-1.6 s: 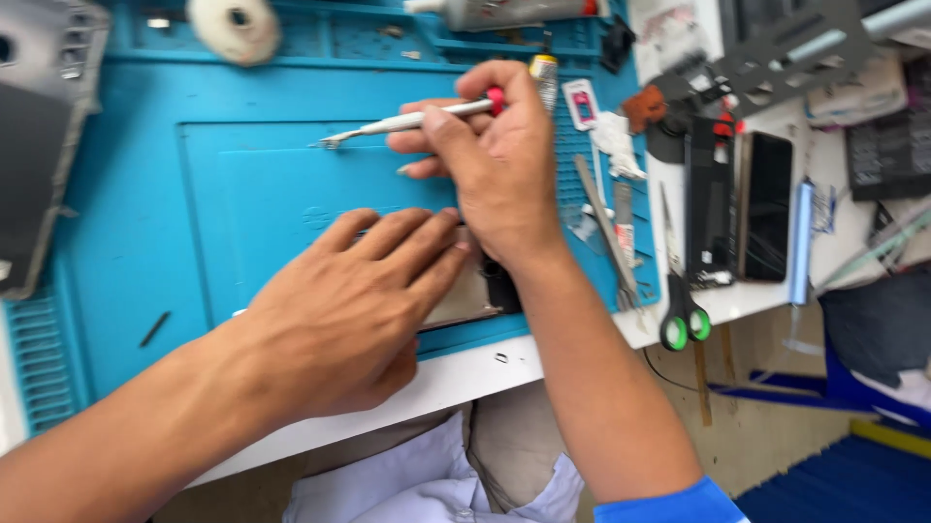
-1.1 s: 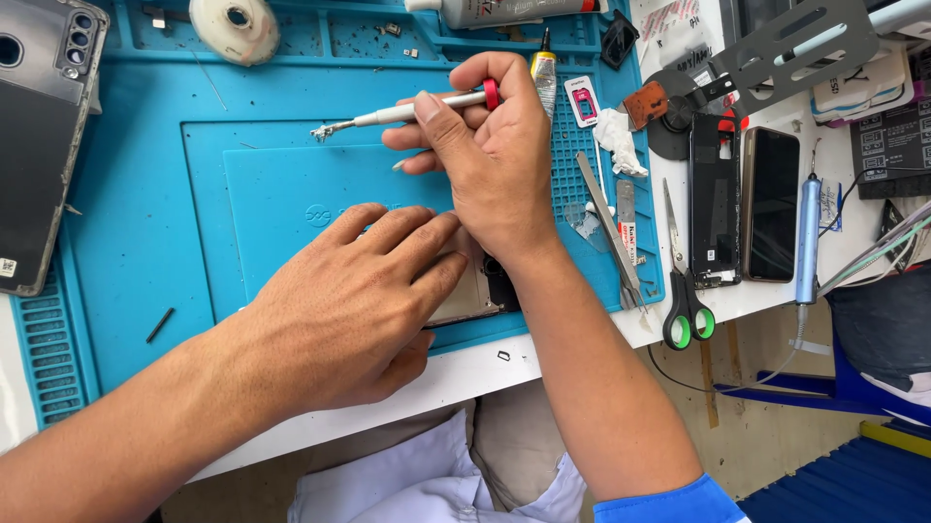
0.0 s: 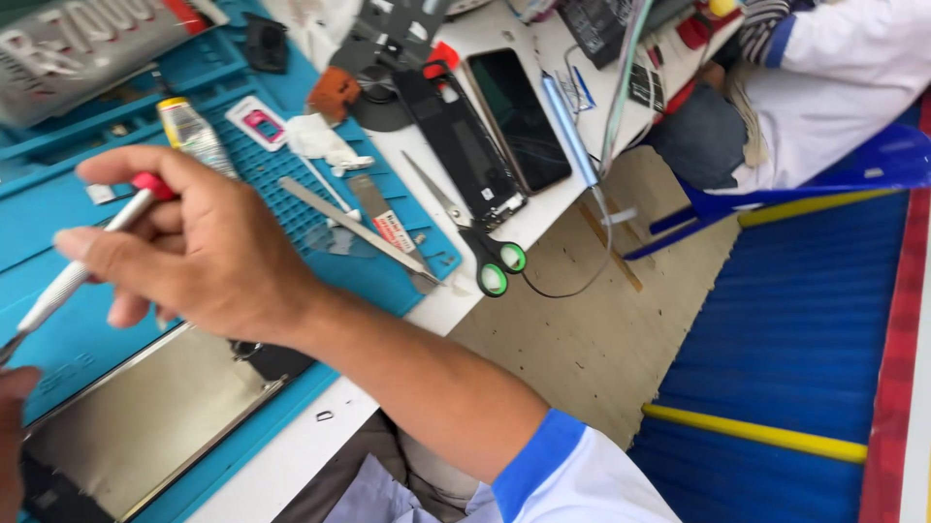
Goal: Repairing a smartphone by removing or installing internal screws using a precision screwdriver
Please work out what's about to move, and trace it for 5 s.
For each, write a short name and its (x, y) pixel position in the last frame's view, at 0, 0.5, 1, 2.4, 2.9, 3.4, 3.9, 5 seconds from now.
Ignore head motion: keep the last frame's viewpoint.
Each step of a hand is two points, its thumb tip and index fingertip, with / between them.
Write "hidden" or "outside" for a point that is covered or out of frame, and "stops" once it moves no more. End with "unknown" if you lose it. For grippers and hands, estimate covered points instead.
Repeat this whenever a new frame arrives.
silver precision screwdriver with red cap: (83, 264) (73, 252) (46, 296) (78, 274) (71, 275) (70, 284) (211, 258) (139, 284)
cluster of tiny silver screws: hidden hidden hidden outside outside outside (146, 347) hidden
right hand: (74, 255)/(80, 188) (59, 289)/(32, 192) (33, 313)/(25, 207) (58, 264)/(98, 188) (58, 264)/(97, 188) (53, 289)/(90, 173) (195, 261)/(222, 148) (143, 311)/(88, 247)

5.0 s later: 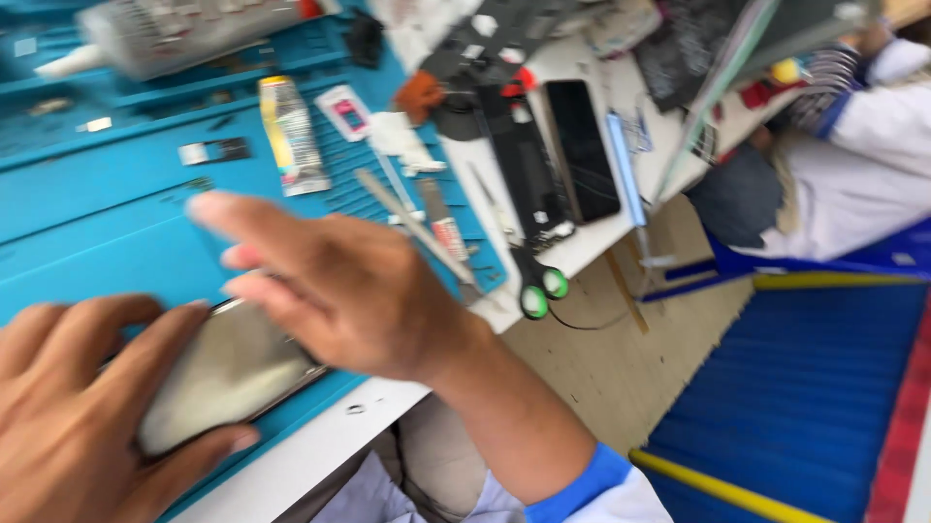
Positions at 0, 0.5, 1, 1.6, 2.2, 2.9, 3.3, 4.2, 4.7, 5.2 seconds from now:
silver precision screwdriver with red cap: (244, 259) hidden hidden hidden (248, 271) (257, 261) (250, 263) (237, 281) (272, 295) (242, 333)
cluster of tiny silver screws: hidden hidden hidden hidden hidden (212, 320) (211, 317) (203, 332) (181, 356) (165, 377)
right hand: (237, 283)/(216, 218) (211, 261)/(202, 203) (204, 309)/(197, 260) (226, 294)/(192, 245) (221, 291)/(205, 221) (234, 280)/(240, 205) (237, 275)/(237, 211) (223, 305)/(214, 219) (262, 316)/(311, 215) (226, 357)/(281, 265)

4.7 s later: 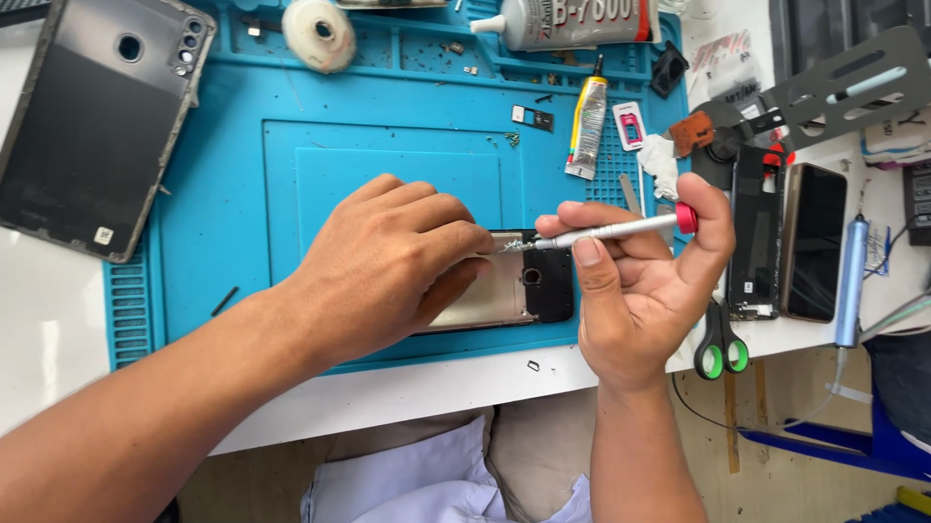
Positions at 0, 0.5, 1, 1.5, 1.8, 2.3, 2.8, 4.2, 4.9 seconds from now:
silver precision screwdriver with red cap: (604, 232) (584, 247) (622, 250) (616, 252) (614, 256) (620, 259) (653, 242) (608, 207) (610, 207)
cluster of tiny silver screws: (512, 245) (495, 254) (514, 249) (508, 249) (509, 252) (512, 255) (562, 243) (539, 233) (539, 232)
left hand: (483, 259)/(488, 249) (473, 256)/(473, 256) (475, 255)/(478, 255) (472, 250)/(475, 249) (469, 252)/(474, 248) (474, 260)/(482, 253) (482, 301)/(480, 239) (481, 303)/(468, 247) (480, 299)/(472, 245)
right hand: (587, 243)/(675, 186) (559, 259)/(650, 211) (605, 258)/(716, 215) (595, 262)/(699, 223) (598, 265)/(698, 227) (601, 268)/(705, 230) (635, 242)/(732, 209) (580, 216)/(653, 152) (596, 217)/(650, 158)

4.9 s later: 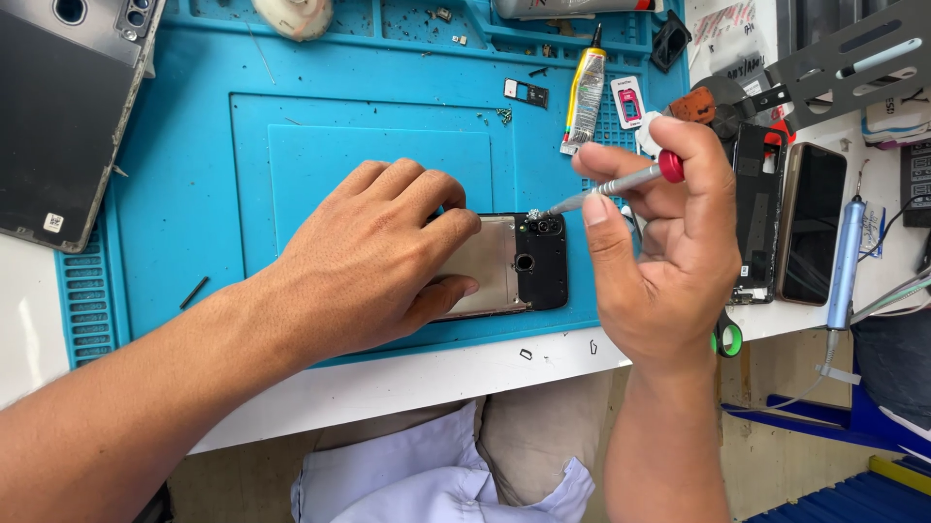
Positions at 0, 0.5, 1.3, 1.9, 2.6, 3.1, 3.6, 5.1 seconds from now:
silver precision screwdriver with red cap: (611, 187) (602, 186) (600, 189) (608, 188) (607, 193) (601, 196) (601, 224) (606, 245)
cluster of tiny silver screws: (534, 215) (535, 214) (537, 222) (530, 221) (532, 222) (530, 222) (496, 249) (492, 254)
left hand: (471, 286)/(462, 228) (470, 283)/(462, 228) (464, 282)/(457, 230) (469, 284)/(451, 231) (469, 286)/(453, 232) (469, 283)/(453, 232) (486, 260)/(471, 241) (462, 259)/(469, 255)
right hand: (595, 199)/(655, 133) (582, 185)/(646, 123) (570, 191)/(642, 128) (584, 197)/(669, 128) (576, 189)/(663, 138) (569, 200)/(653, 142) (572, 224)/(697, 165) (574, 241)/(708, 201)

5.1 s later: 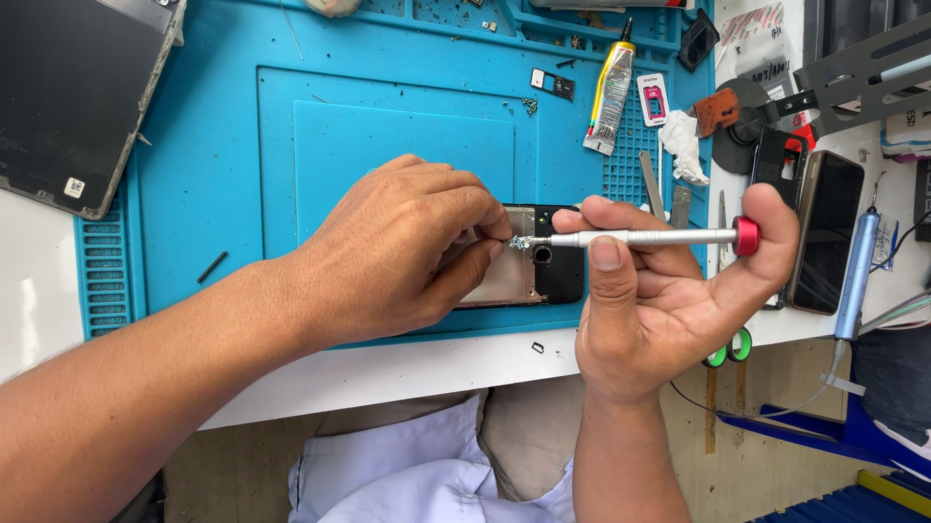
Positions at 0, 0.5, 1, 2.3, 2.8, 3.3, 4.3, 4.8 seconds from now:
silver precision screwdriver with red cap: (637, 238) (658, 239) (667, 231) (651, 201) stops
cluster of tiny silver screws: (519, 243) (554, 235) (576, 230) stops
left hand: (488, 247)/(494, 243) (478, 263)/(507, 219) (477, 259)/(502, 217) (478, 253)/(497, 212) (478, 254)/(499, 211) (482, 258)/(503, 215) stops
right hand: (605, 233)/(745, 197) (633, 232)/(757, 206) (647, 227)/(764, 199) (607, 193)/(709, 154) (635, 212)/(713, 156) (630, 209)/(721, 136) (606, 201)/(716, 158) (607, 220)/(698, 157)

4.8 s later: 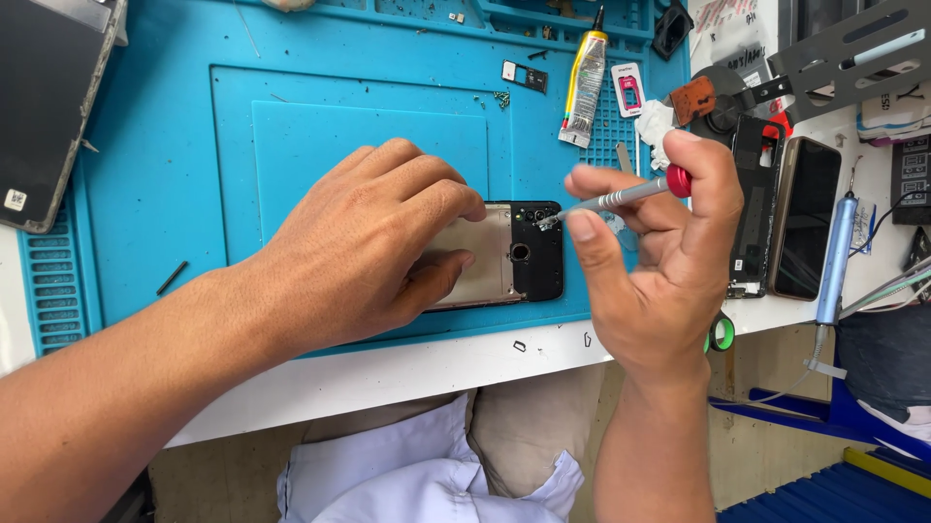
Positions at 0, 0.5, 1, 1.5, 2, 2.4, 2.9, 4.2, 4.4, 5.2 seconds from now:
silver precision screwdriver with red cap: (617, 198) (605, 206) (622, 205) (601, 222) (627, 230) (618, 232) (612, 228) (638, 254) (682, 249) (663, 223)
cluster of tiny silver screws: (547, 224) (538, 227) (537, 223) (493, 241) (514, 235) (510, 238) (502, 239) (514, 246) (572, 231) (576, 227)
left hand: (451, 258)/(474, 217) (448, 260)/(472, 218) (460, 265)/(473, 227) (478, 241)/(467, 233) (478, 236)/(464, 245) (472, 232)/(453, 244) (478, 240)/(475, 237) (485, 236)/(488, 250) (478, 229)/(482, 211) (463, 247)/(470, 197)
right hand: (578, 216)/(666, 149) (573, 217)/(656, 154) (585, 207)/(696, 152) (560, 221)/(701, 166) (597, 230)/(731, 188) (602, 232)/(727, 191) (586, 234)/(702, 183) (609, 254)/(747, 227) (657, 237)/(791, 230) (627, 231)/(746, 182)

